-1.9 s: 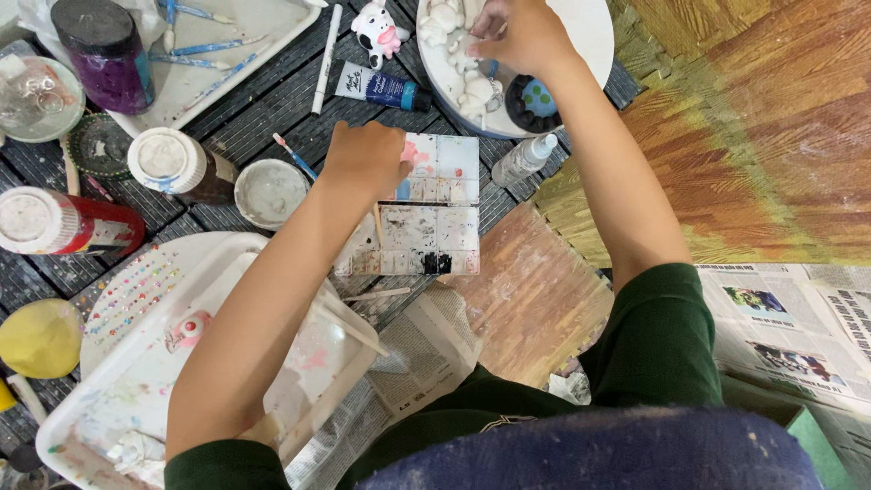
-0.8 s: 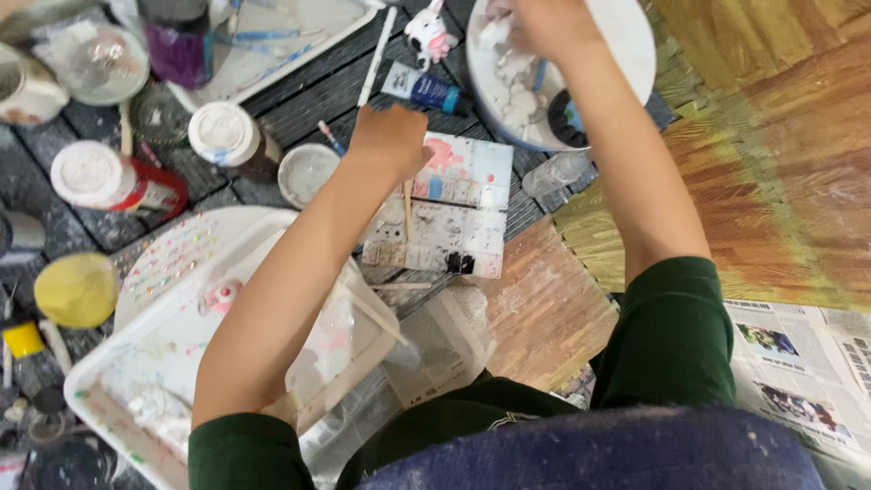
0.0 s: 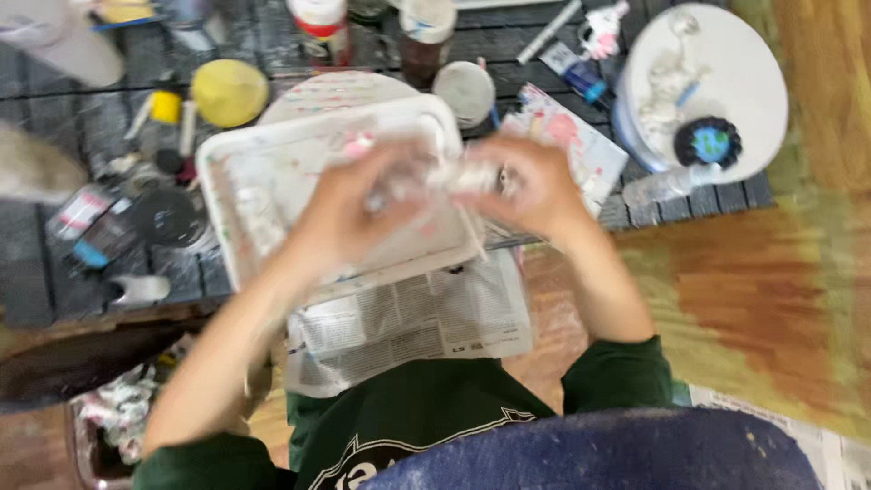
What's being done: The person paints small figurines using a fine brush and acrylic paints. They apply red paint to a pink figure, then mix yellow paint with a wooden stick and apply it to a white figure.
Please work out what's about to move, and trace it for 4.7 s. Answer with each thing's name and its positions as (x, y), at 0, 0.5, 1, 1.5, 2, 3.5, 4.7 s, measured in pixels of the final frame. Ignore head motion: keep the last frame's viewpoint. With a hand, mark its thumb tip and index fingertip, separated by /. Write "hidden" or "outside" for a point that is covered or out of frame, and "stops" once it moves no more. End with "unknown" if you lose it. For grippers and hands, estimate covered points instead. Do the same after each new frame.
white unpainted figurine keychain: (465, 177) (389, 265) (418, 225) (328, 257) (330, 259) (335, 241) (371, 252)
paint-stained white plastic tray: (333, 197) (333, 197) (343, 214) (354, 197) stops
crumpled white tissue: (259, 218) (259, 218) (272, 251) (228, 197) stops
left hand: (425, 199)/(427, 147) (323, 302)/(307, 284) (267, 270)/(258, 244) (258, 254)/(231, 224) (336, 289)/(291, 246) (338, 272)/(329, 251) (374, 286)/(350, 232)
right hand: (463, 196)/(477, 159) (387, 263)/(388, 240) (412, 226)/(417, 204) (308, 255)/(307, 237) (342, 240)/(330, 225) (339, 237)/(339, 228) (412, 226)/(384, 200)

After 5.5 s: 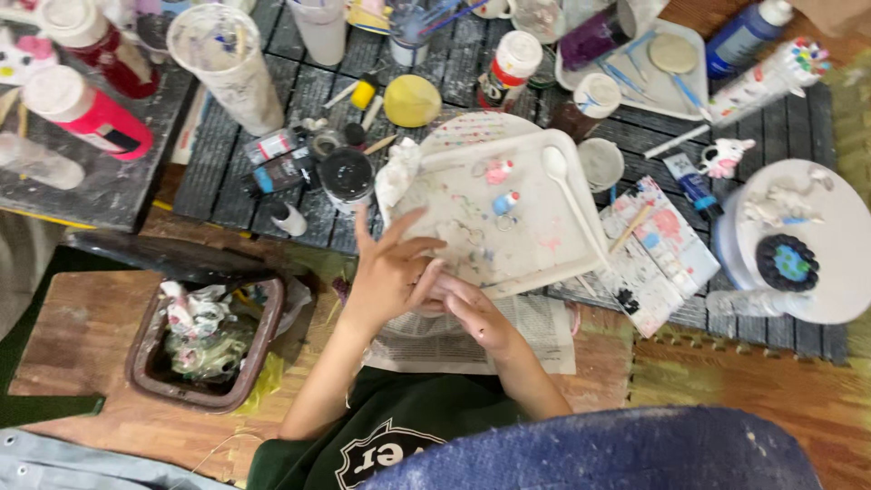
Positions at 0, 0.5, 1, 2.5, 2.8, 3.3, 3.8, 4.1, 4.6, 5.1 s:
small yellow paint pot: (362, 95) (362, 95) (362, 95) (525, 284) (517, 298) (519, 293) (402, 232) (397, 225) (405, 231) (386, 238)
small black paint pot cap: (370, 80) (370, 80) (370, 80) (546, 280) (537, 292) (532, 289) (406, 222) (401, 215) (408, 221) (394, 224)
wooden stick with pink tip: (630, 229) (630, 229) (630, 229) (630, 229) (630, 229) (630, 229) (630, 229) (636, 234) (672, 238) (687, 291)
left hand: (439, 263)/(435, 262) (475, 295)/(471, 246) (465, 259)/(462, 227) (525, 295)/(528, 263) (521, 309)/(520, 282) (515, 306)/(524, 275) (432, 238)/(423, 221) (422, 229)/(414, 214) (429, 236)/(419, 220) (412, 240)/(399, 228)
right hand: (453, 301)/(422, 275) (462, 268)/(420, 245) (479, 270)/(476, 263) (543, 268)/(538, 267) (521, 284)/(536, 282) (508, 285)/(535, 276) (638, 265)/(643, 266) (616, 247)/(630, 257) (643, 263)/(661, 261) (651, 310)/(676, 310)

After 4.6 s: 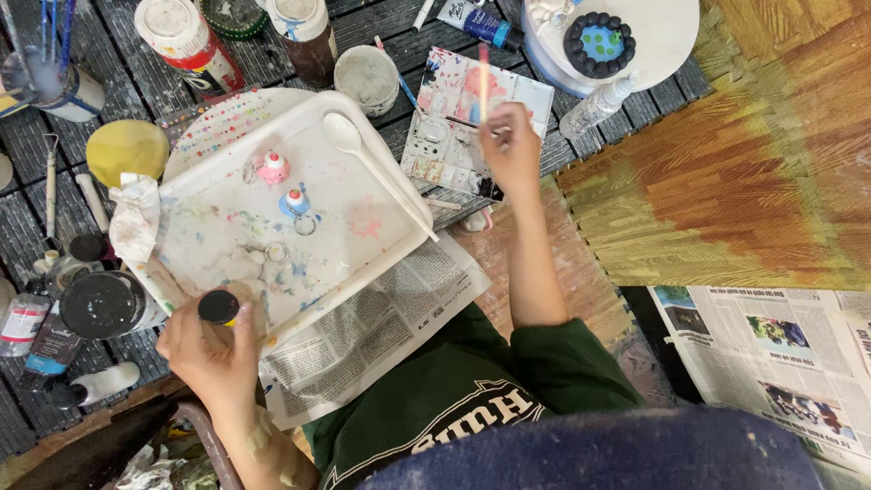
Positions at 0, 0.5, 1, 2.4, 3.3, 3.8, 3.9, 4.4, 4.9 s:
small yellow paint pot: (226, 316) (215, 338) (203, 323) (194, 311) (205, 276) (201, 285) (201, 285) (201, 285) (213, 293)
small black paint pot cap: (218, 306) (208, 322) (182, 339) (170, 321) (189, 281) (190, 286) (190, 286) (190, 286) (204, 291)
wooden stick with pink tip: (483, 90) (528, 139) (527, 131) (491, 144) (458, 149) (382, 98) (376, 65) (351, 28) (349, 46)
left hand: (250, 305)/(223, 302) (238, 323)/(213, 325) (215, 330)/(188, 324) (196, 320)/(145, 314) (225, 288)/(146, 269) (206, 333)/(159, 322) (208, 334)/(164, 323) (227, 314)/(177, 296) (230, 305)/(193, 296)
right hand: (481, 129)/(493, 117) (516, 173)/(534, 157) (515, 172)/(533, 149) (500, 177)/(517, 156) (499, 174)/(499, 166) (452, 117)/(455, 103) (444, 88)/(445, 73) (400, 35)/(402, 29) outside

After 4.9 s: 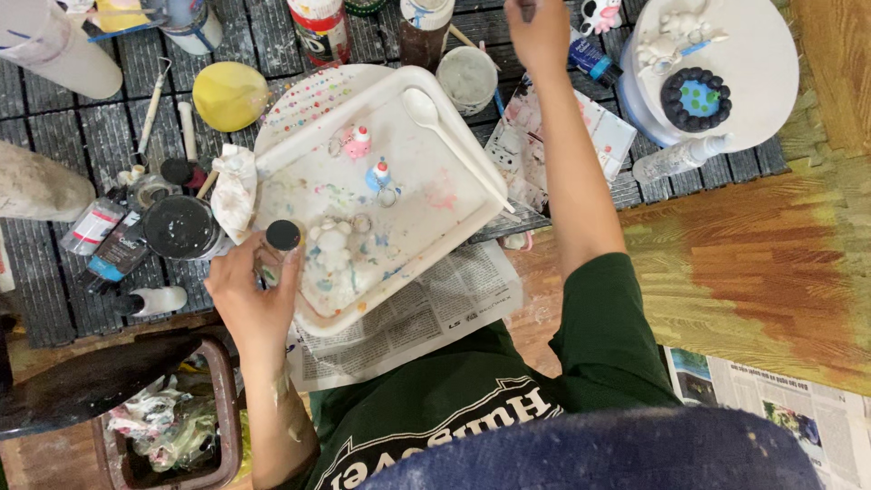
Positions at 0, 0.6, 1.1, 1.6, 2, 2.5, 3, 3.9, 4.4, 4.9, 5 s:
small yellow paint pot: (290, 240) (294, 242) (257, 271) (383, 262) (401, 284) (407, 354) (422, 291) (391, 269) (408, 257) (407, 252) (394, 249)
small black paint pot cap: (283, 235) (303, 223) (266, 255) (398, 248) (418, 256) (429, 328) (431, 269) (452, 226) (459, 187) stops
clear spray bottle: (678, 158) (678, 158) (678, 158) (678, 158) (678, 158) (678, 158) (678, 158) (678, 158) (678, 158) (688, 161) (706, 175)
left hand: (296, 255)/(268, 237) (307, 248)/(277, 221) (275, 272)/(258, 245) (404, 268)/(380, 238) (422, 279)/(401, 260) (412, 340)/(408, 359) (438, 294)/(421, 282) (402, 285)/(399, 283) (419, 269)/(414, 232) (417, 265)/(404, 234) (406, 261)/(391, 230)
right hand: (508, 2)/(517, 5) (513, 110)/(523, 101) (511, 93)/(521, 81) (386, 258)/(405, 230) (392, 264)/(413, 250) (428, 351)/(422, 322) (445, 295)/(426, 254) (450, 249)/(448, 221) (593, 173)/(632, 156) (668, 153)/(715, 149) (680, 168)/(735, 162)

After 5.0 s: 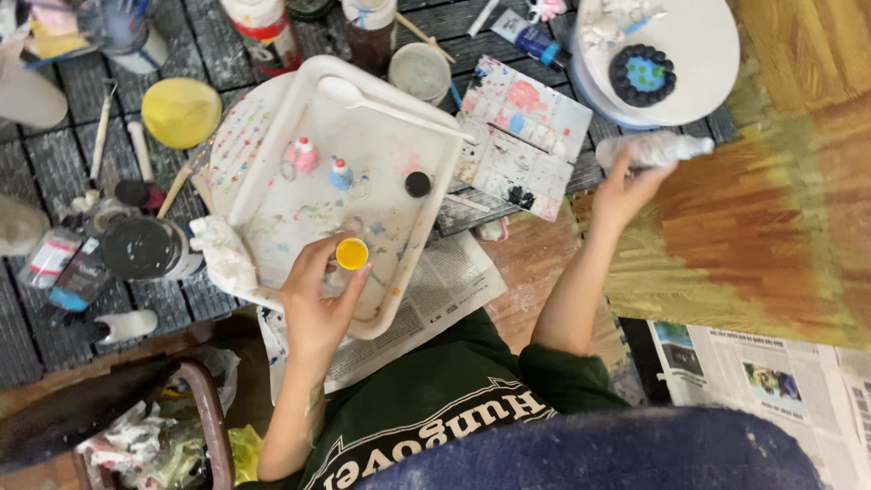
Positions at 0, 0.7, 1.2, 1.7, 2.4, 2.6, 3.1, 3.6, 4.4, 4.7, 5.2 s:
small yellow paint pot: (351, 255) (285, 283) (280, 288) (277, 287) (275, 288) (279, 286) (278, 287) (281, 285) (287, 281) stops
clear spray bottle: (652, 150) (344, 304) (308, 276) (290, 306) (269, 297) (269, 296) (267, 295) (265, 295) (265, 293) (264, 291) (301, 264)
left hand: (367, 265)/(347, 236) (298, 293)/(269, 268) (298, 295)/(264, 270) (292, 288)/(260, 265) (296, 289)/(258, 269) (296, 290)/(263, 268) (297, 290)/(264, 269) (299, 290)/(268, 267) (303, 284)/(273, 263) stops
right hand: (627, 145)/(676, 134) (379, 286)/(345, 217) (342, 271)/(336, 204) (335, 281)/(327, 263) (318, 264)/(285, 275) (319, 263)/(284, 276) (322, 263)/(280, 279) (320, 267)/(282, 279) (322, 269)/(283, 279) (318, 266)/(282, 277) (338, 243)/(333, 220)

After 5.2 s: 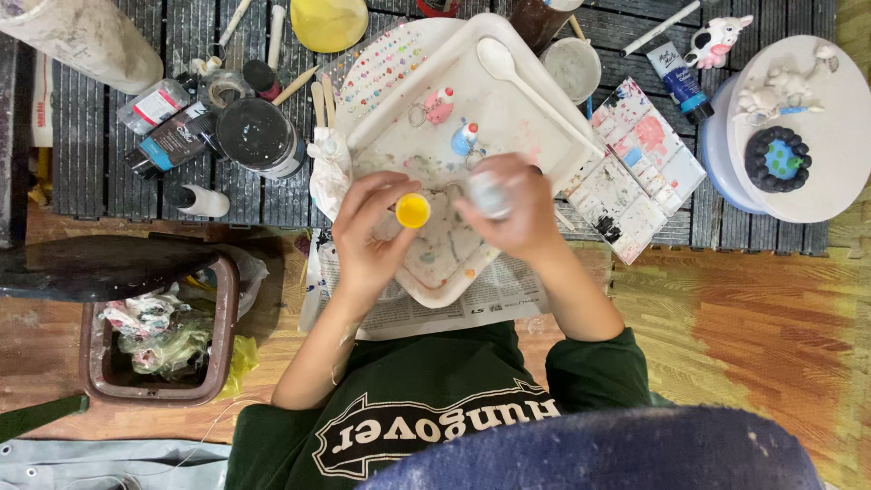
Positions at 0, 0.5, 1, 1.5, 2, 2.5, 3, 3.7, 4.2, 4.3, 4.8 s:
small yellow paint pot: (412, 210) (413, 204) (420, 203) (421, 200) (389, 195) (406, 176) (400, 167) stops
small black paint pot cap: (535, 171) (535, 171) (535, 171) (535, 171) (535, 171) (516, 184) (513, 189) stops
wooden stick with pink tip: (576, 27) (576, 27) (576, 27) (576, 27) (576, 27) (576, 27) (576, 27) (576, 27) (576, 27) (579, 34) (645, 39)
clear spray bottle: (489, 196) (775, 208) (759, 253) (754, 223) stops
left hand: (419, 220)/(412, 185) (423, 217)/(409, 183) (423, 212)/(414, 179) (426, 209)/(418, 177) (407, 206)/(389, 175) (408, 195)/(395, 164) (410, 198)/(386, 155) (291, 66)/(291, 66) (322, 75)/(309, 67) (327, 83)/(316, 73) (306, 126)/(299, 112)
right hand: (465, 195)/(491, 171) (806, 201)/outside (780, 238)/(829, 262) (768, 199)/(822, 222) (592, 203)/(603, 196) (512, 199)/(518, 172) (508, 205)/(516, 177) (561, 199)/(571, 182) (607, 52)/(609, 41) (590, 53)/(593, 40) (668, 68)/(664, 56)

